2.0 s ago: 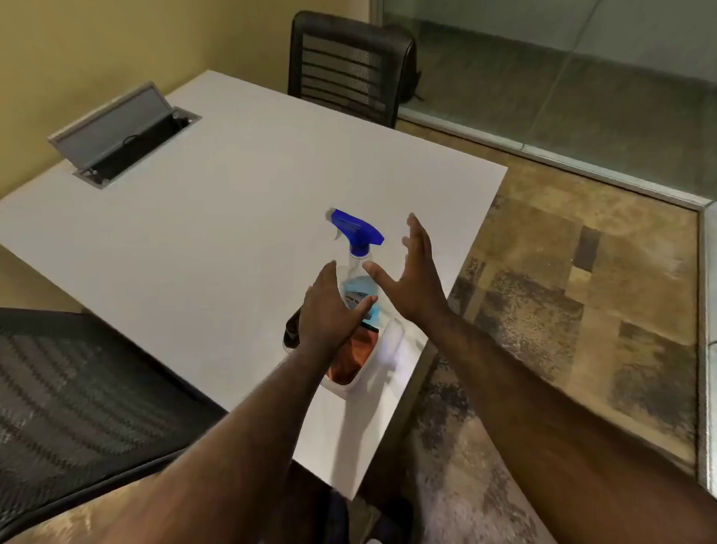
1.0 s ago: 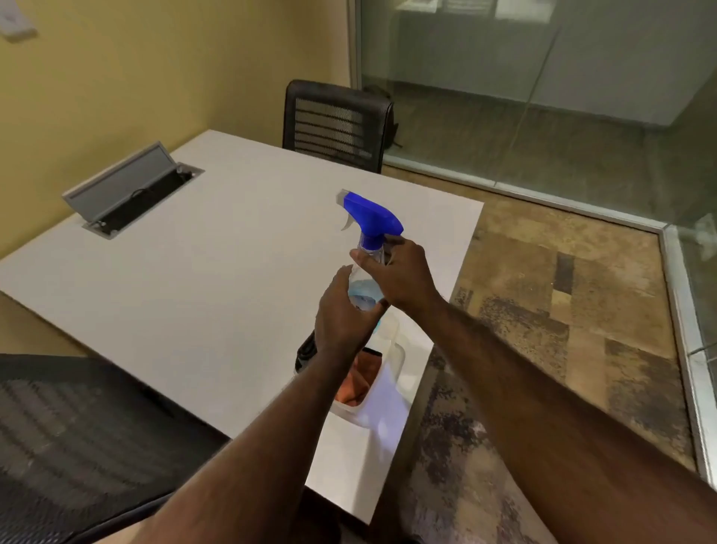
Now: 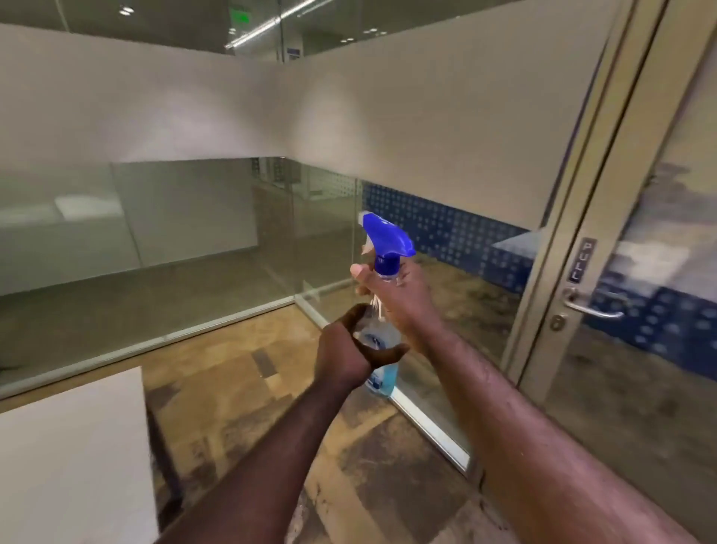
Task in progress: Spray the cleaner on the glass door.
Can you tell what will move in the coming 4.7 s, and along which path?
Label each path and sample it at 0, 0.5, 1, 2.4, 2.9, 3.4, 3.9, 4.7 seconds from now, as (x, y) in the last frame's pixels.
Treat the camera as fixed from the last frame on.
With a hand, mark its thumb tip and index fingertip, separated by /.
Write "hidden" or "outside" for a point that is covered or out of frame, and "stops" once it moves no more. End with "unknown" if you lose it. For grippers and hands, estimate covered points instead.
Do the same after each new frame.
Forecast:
spray bottle with blue trigger head: (382, 314) (664, 306) outside outside outside outside outside outside
left hand: (408, 350)/(373, 311) (696, 350)/(677, 304) outside outside outside outside outside outside
right hand: (356, 268)/(363, 264) (667, 224)/(665, 243) outside outside outside outside outside outside

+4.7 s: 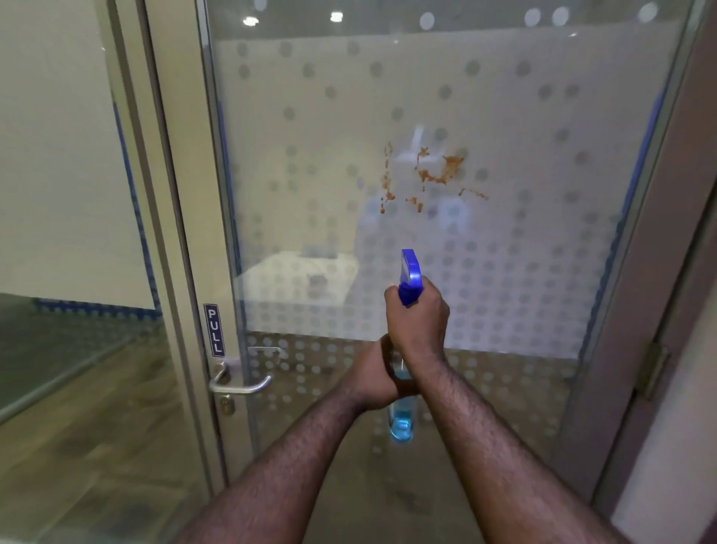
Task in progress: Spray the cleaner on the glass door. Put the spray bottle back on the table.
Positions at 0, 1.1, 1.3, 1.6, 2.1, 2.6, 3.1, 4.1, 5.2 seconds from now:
spray bottle with blue trigger head: (403, 357) outside outside hidden hidden hidden hidden hidden hidden
left hand: (429, 383)/(421, 364) outside outside unknown
right hand: (393, 290)/(397, 297) outside outside unknown

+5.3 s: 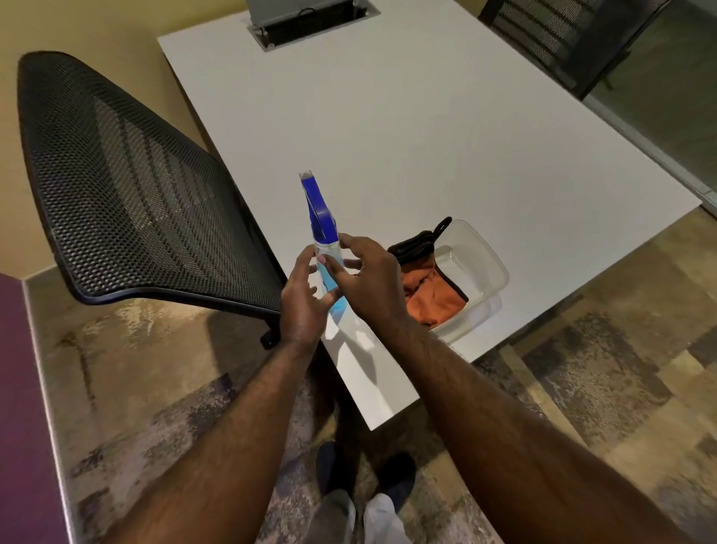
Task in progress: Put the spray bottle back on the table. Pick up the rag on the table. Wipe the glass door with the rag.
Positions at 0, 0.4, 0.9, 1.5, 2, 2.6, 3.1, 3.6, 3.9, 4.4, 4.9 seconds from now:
orange rag with black trim: (428, 287) (428, 287) (428, 287) (423, 284) (429, 281) (507, 230) outside hidden hidden hidden hidden
left hand: (340, 286)/(314, 248) (356, 302)/(311, 273) (423, 281)/(415, 254) (416, 254)/(408, 243) (436, 263)/(431, 253) (465, 224)/(485, 193) outside unknown
right hand: (323, 258)/(340, 233) (349, 257)/(371, 234) (439, 277)/(456, 263) (418, 299)/(432, 302) (420, 290)/(425, 299) (511, 272)/(534, 244) outside unknown

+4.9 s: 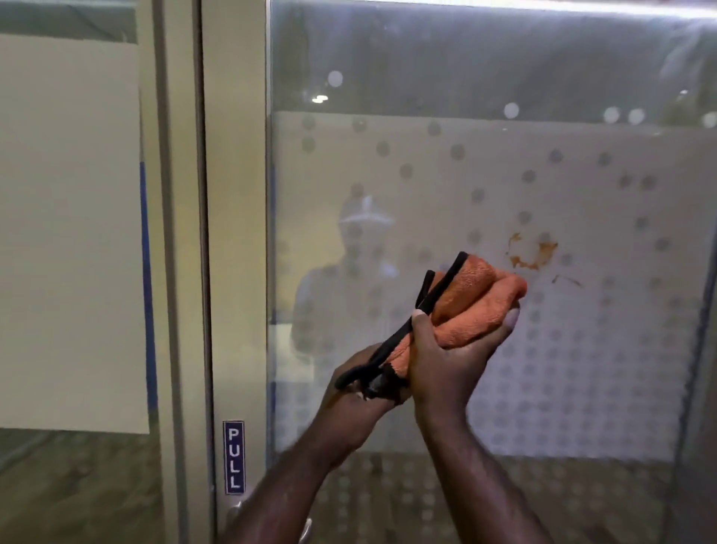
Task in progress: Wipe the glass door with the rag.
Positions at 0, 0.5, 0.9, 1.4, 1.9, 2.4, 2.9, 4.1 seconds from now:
orange rag with black trim: (450, 314) (441, 275) (446, 272) (447, 279) (455, 286) (454, 278) (455, 288) (421, 370)
left hand: (408, 395)/(407, 344) (360, 303)/(336, 254) (368, 297)/(347, 255) (371, 298)/(335, 254) (369, 299)/(330, 256) (369, 301)/(330, 256) (367, 304)/(328, 257) (365, 308)/(328, 263)
right hand: (419, 310)/(514, 297) (415, 282)/(479, 234) (423, 275)/(460, 235) (412, 278)/(458, 241) (434, 293)/(469, 251) (435, 275)/(437, 240) (433, 278)/(438, 255) (396, 368)/(393, 346)

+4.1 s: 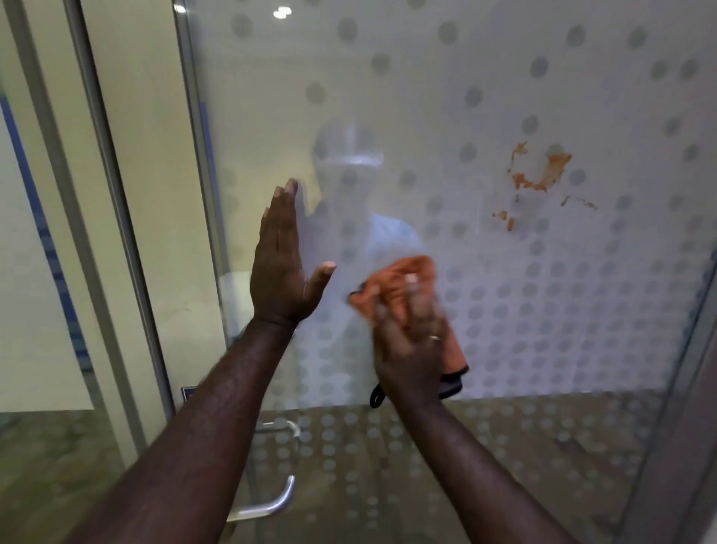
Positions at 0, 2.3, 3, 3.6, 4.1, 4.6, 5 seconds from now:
orange rag with black trim: (407, 317) (551, 143) (649, 126) (410, 220) (593, 219) (628, 260) (467, 249)
left hand: (333, 246)/(285, 192) (319, 258)/(277, 199) (336, 249)/(295, 186) (337, 250)/(296, 186) (333, 251)/(292, 186) (335, 247)/(296, 184) (336, 245)/(290, 188)
right hand: (377, 317)/(374, 291) (507, 131)/(512, 98) (651, 81)/(671, 55) (379, 219)/(370, 188) (575, 203)/(587, 169) (619, 235)/(642, 219) (442, 227)/(459, 199)

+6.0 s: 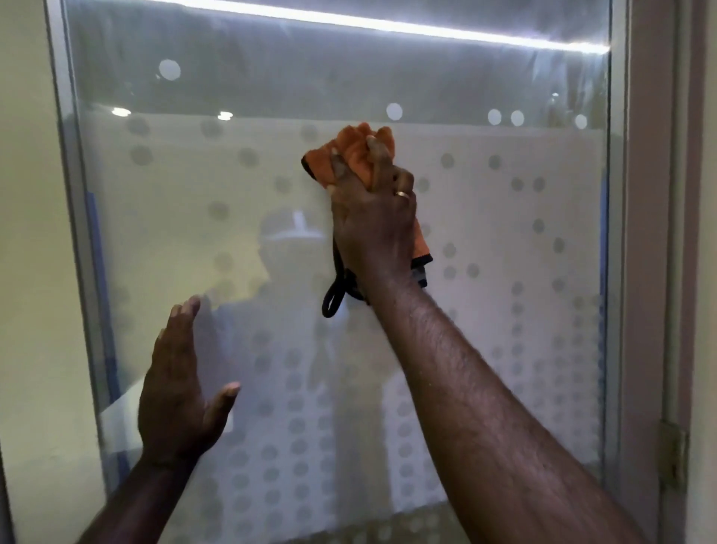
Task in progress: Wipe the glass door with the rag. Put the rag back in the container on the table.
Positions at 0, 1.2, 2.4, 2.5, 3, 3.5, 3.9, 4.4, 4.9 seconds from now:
orange rag with black trim: (367, 202) (481, 368) outside outside hidden hidden hidden hidden hidden
left hand: (237, 364)/(188, 303) (239, 365)/(186, 309) outside outside unknown
right hand: (345, 196)/(340, 150) (468, 344)/(487, 328) outside outside unknown

